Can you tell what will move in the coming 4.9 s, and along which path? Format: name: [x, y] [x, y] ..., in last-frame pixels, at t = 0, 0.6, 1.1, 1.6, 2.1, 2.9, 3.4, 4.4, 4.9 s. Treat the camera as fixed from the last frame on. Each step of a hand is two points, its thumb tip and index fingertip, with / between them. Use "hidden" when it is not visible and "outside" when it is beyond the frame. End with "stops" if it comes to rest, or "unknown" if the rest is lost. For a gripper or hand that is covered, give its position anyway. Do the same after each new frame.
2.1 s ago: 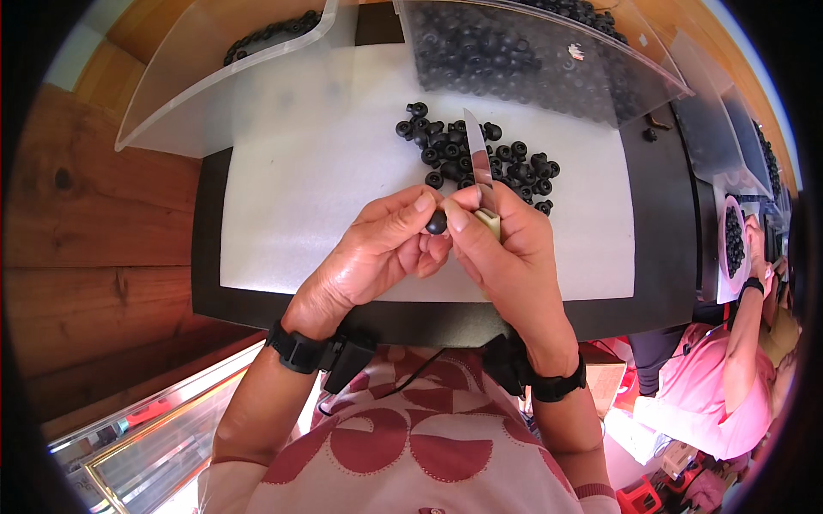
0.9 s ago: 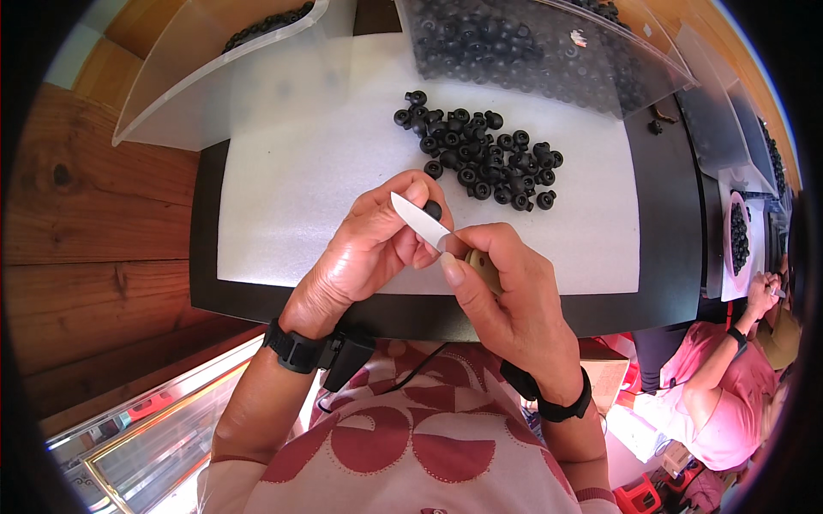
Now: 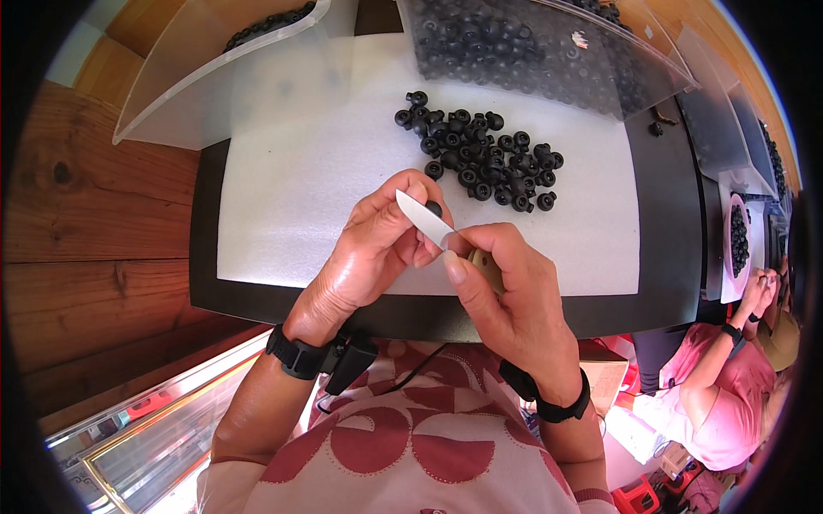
small knife with cream handle: [449, 239] [469, 223] [468, 184] [465, 184] [465, 184] [439, 230] [443, 229] [456, 198] [471, 198]
small black round plastic knob: [432, 211] [428, 213] [432, 214] [423, 222] [427, 218] [427, 199] [429, 200] [424, 223] [425, 238]
left hand: [404, 175]/[433, 208] [402, 178]/[435, 205] [411, 178]/[441, 206] [409, 174]/[443, 207] [419, 175]/[449, 209] [411, 168]/[426, 208] [407, 163]/[429, 208] [413, 180]/[441, 219] [417, 192]/[441, 236]
right hand: [453, 265]/[465, 246] [454, 258]/[468, 239] [444, 207]/[449, 209] [436, 210]/[445, 216] [438, 213]/[452, 212] [444, 253]/[461, 234] [447, 250]/[464, 234] [435, 221]/[454, 213] [442, 226]/[462, 226]

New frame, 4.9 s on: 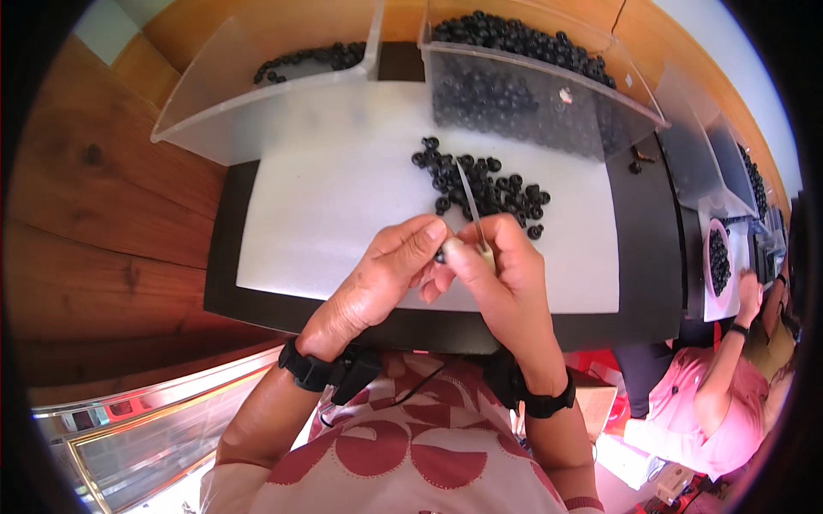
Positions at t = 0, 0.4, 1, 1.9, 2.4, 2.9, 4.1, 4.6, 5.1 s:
small knife with cream handle: [477, 224] [509, 242] [516, 249] [510, 228] [494, 218] [496, 218] [503, 208] [475, 245] [458, 253]
small black round plastic knob: [440, 254] [248, 54] hidden hidden hidden hidden hidden hidden hidden
small black round plastic knob: [442, 204] [442, 204] [442, 204] [452, 231] [470, 233] [462, 236] [458, 238] [445, 231] [447, 232]
left hand: [436, 217]/[451, 255] [222, 43]/[254, 44] [444, 213]/[421, 201] [451, 227]/[457, 235] [451, 213]/[471, 243] [450, 209]/[472, 242] [444, 217]/[468, 233] [432, 209]/[450, 227] [430, 215]/[446, 228]
right hand: [454, 244]/[469, 246] [485, 264]/[489, 261] [499, 276]/[501, 272] [505, 252]/[495, 244] [467, 245]/[476, 236] [467, 245]/[474, 233] [468, 234]/[473, 237] [480, 263]/[487, 252] [462, 273]/[477, 257]

